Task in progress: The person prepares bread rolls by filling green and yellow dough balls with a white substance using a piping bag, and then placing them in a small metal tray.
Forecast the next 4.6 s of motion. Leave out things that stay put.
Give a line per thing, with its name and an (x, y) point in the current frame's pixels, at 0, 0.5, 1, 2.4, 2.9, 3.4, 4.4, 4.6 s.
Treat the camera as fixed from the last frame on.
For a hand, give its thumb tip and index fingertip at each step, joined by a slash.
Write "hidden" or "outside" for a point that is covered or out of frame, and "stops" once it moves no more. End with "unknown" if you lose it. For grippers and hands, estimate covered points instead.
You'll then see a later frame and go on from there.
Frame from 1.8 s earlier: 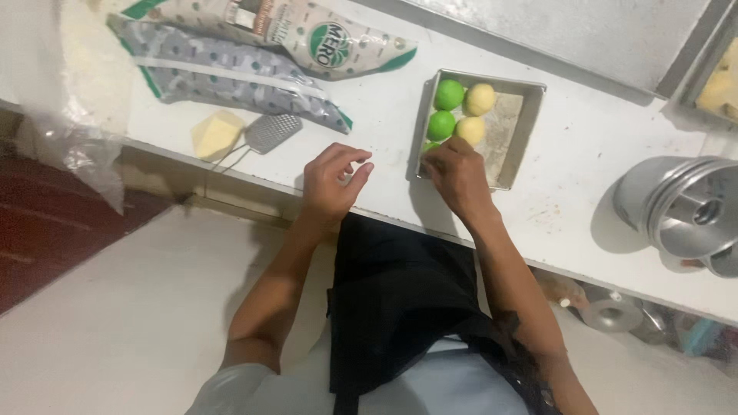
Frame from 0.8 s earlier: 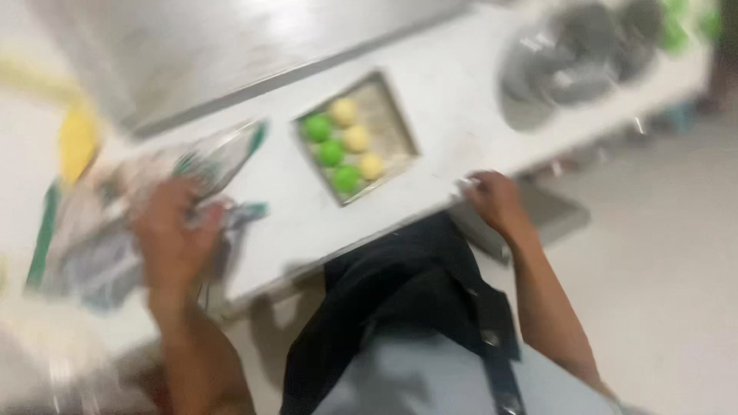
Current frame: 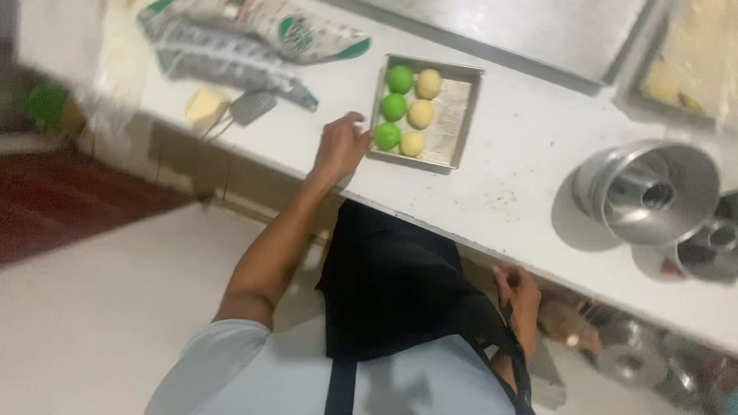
small square metal tray: (427, 113) (462, 112) (432, 134) stops
left hand: (367, 133)/(362, 119) (409, 143)/(411, 132) (358, 135)/(359, 123) unknown
right hand: (493, 269)/(501, 267) (500, 252)/(508, 239) (454, 233)/(466, 218) (269, 175)/(293, 169) (278, 198)/(302, 194) (375, 172)/(366, 178) (460, 221)/(458, 214) (567, 196)/(575, 198)

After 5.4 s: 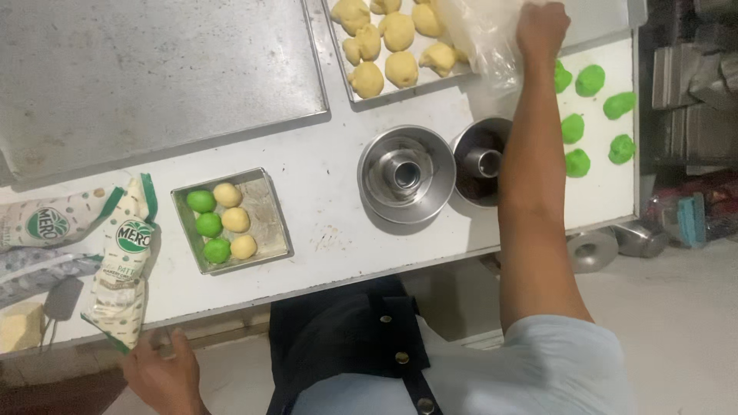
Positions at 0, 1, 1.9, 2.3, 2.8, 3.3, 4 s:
translucent plastic cover sheet: (490, 40) (397, 56) (397, 56) (397, 56) hidden hidden hidden
yellow dough piece: (401, 69) (393, 60) (315, 213) (262, 265) (233, 292) (241, 285) (268, 280)
left hand: (176, 332)/(157, 333) (184, 316)/(163, 315) (272, 296)/(243, 267) (232, 297)/(219, 269) (166, 332)/(171, 279) (188, 304)/(201, 283) (245, 326)/(237, 323)
right hand: (522, 15)/(512, 19) (374, 72)/(374, 54) (287, 242)/(271, 196) (222, 324)/(235, 272) (198, 310)/(220, 279) (196, 307)/(219, 284) (275, 295)/(236, 291)

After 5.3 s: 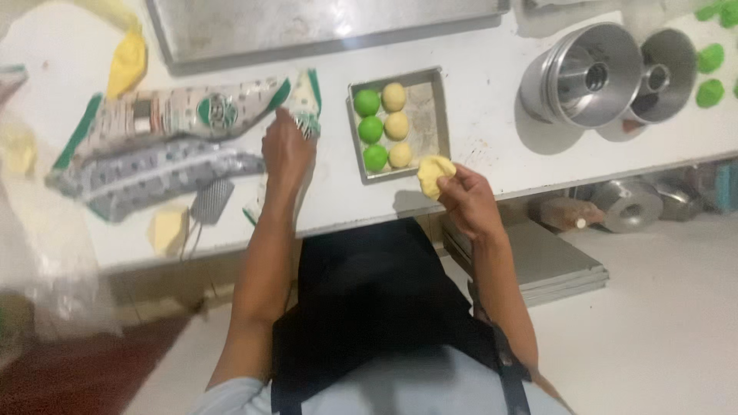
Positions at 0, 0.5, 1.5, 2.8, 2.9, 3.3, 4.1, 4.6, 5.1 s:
cream-white MERO piping bag: (291, 144) (314, 174) (364, 190) (299, 155) stops
yellow dough piece: (436, 175) (400, 163) (396, 148) (342, 182) (309, 204) (227, 221) stops
block of cheese: (168, 228) (168, 228) (168, 228) (168, 228) (168, 228) (183, 226) (237, 242) (204, 257) (77, 248)
small metal hand grater: (209, 205) (209, 205) (209, 205) (209, 205) (209, 205) (209, 205) (181, 216) (190, 225) (19, 238)
left hand: (310, 138)/(285, 117) (336, 194)/(331, 129) (385, 190)/(370, 170) (187, 217)/(172, 210) (129, 249)/(101, 248) (195, 244)/(165, 215) (175, 257)/(164, 237) (188, 260)/(178, 257) (43, 278)/(56, 277)
right hand: (435, 178)/(431, 163) (402, 166)/(401, 150) (409, 148)/(401, 130) (350, 185)/(336, 168) (315, 208)/(304, 192) (228, 234)/(225, 209) (223, 243)/(237, 207) (189, 266)/(201, 229) (62, 235)/(69, 225)

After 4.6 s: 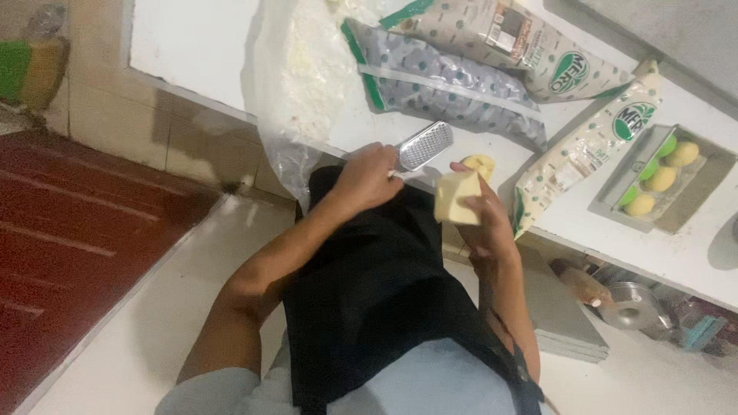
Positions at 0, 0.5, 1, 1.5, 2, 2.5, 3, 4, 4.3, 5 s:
block of cheese: (458, 197) (339, 111) (319, 78) (350, 65) (341, 79) (329, 55) (341, 85) (369, 42) (322, 56) (340, 57)
small metal hand grater: (422, 148) (318, 69) (319, 68) (333, 64) (326, 60) (331, 61) (329, 65) (331, 65) (340, 64) (337, 48)
left hand: (397, 179)/(390, 170) (309, 127)/(314, 131) (316, 118)/(310, 109) (314, 126)/(313, 111) (312, 123)/(313, 111) (314, 125)/(310, 110) (304, 121)/(308, 112) (294, 125)/(304, 129) (308, 123)/(316, 121) (308, 116)/(313, 120)
right hand: (461, 204)/(451, 164) (351, 93)/(348, 82) (322, 51)/(336, 31) (349, 91)/(352, 31) (328, 107)/(347, 39) (332, 74)/(328, 22) (330, 96)/(338, 46) (359, 77)/(368, 4) (306, 96)/(333, 13) (338, 94)/(344, 50)

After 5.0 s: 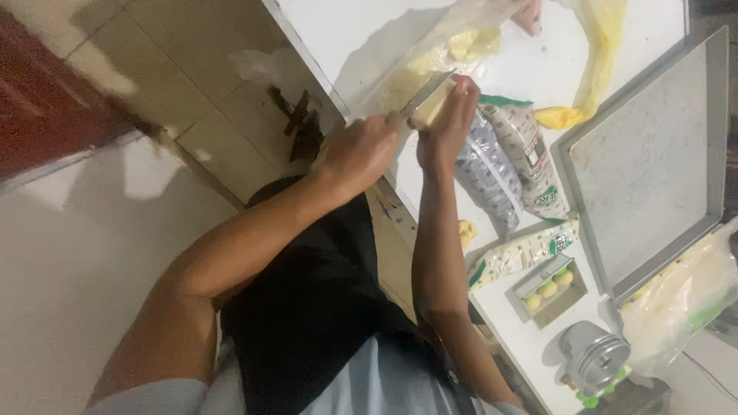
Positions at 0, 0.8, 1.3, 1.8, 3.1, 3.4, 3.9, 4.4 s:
yellow dough piece: (466, 233) (466, 233) (466, 233) (466, 233) (463, 240) (458, 223) (459, 150) (440, 120)
block of cheese: (432, 103) (456, 146) outside (357, 10) stops
small metal hand grater: (424, 93) outside outside outside stops
left hand: (389, 132)/(389, 137) (332, 46)/(337, 67) (301, 29)/(298, 18) (393, 171)/(392, 168) (458, 226)/(456, 219) (451, 213)/(453, 214) (390, 88)/(387, 84) (404, 95)/(398, 91)
right hand: (411, 127)/(441, 101) (436, 165)/(464, 130) (346, 20)/outside (443, 198)/(455, 181) (476, 242)/(463, 229) (476, 227)/(462, 211) (471, 152)/(459, 139) (451, 121)/(438, 109)

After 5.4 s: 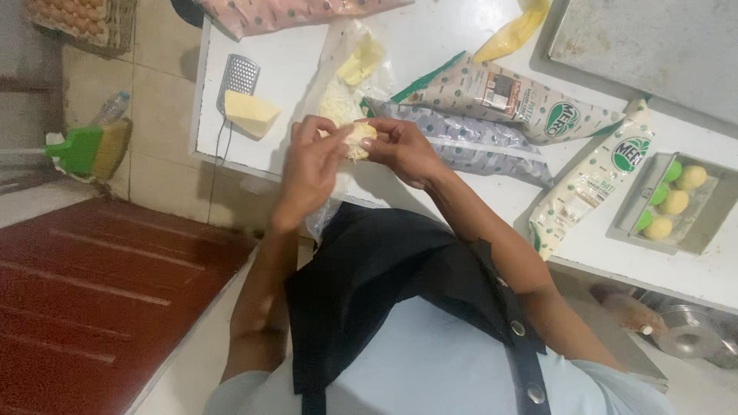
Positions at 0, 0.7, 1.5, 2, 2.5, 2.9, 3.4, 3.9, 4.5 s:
yellow dough piece: (359, 139) (343, 161) (343, 169) (339, 174) (378, 176) (414, 178) (565, 210) outside outside
left hand: (348, 143)/(353, 129) (347, 158)/(338, 141) (335, 171)/(336, 165) (346, 174)/(345, 171) (380, 177)/(374, 161) (410, 177)/(404, 166) (529, 220)/(522, 210) (706, 289)/(701, 256) (702, 266)/(706, 259)
right hand: (360, 142)/(356, 123) (345, 159)/(345, 138) (350, 183)/(347, 146) (361, 168)/(338, 157) (394, 172)/(416, 124) (422, 178)/(458, 147) (512, 208)/(576, 186) (690, 234)/(711, 218) (680, 219)/(645, 207)

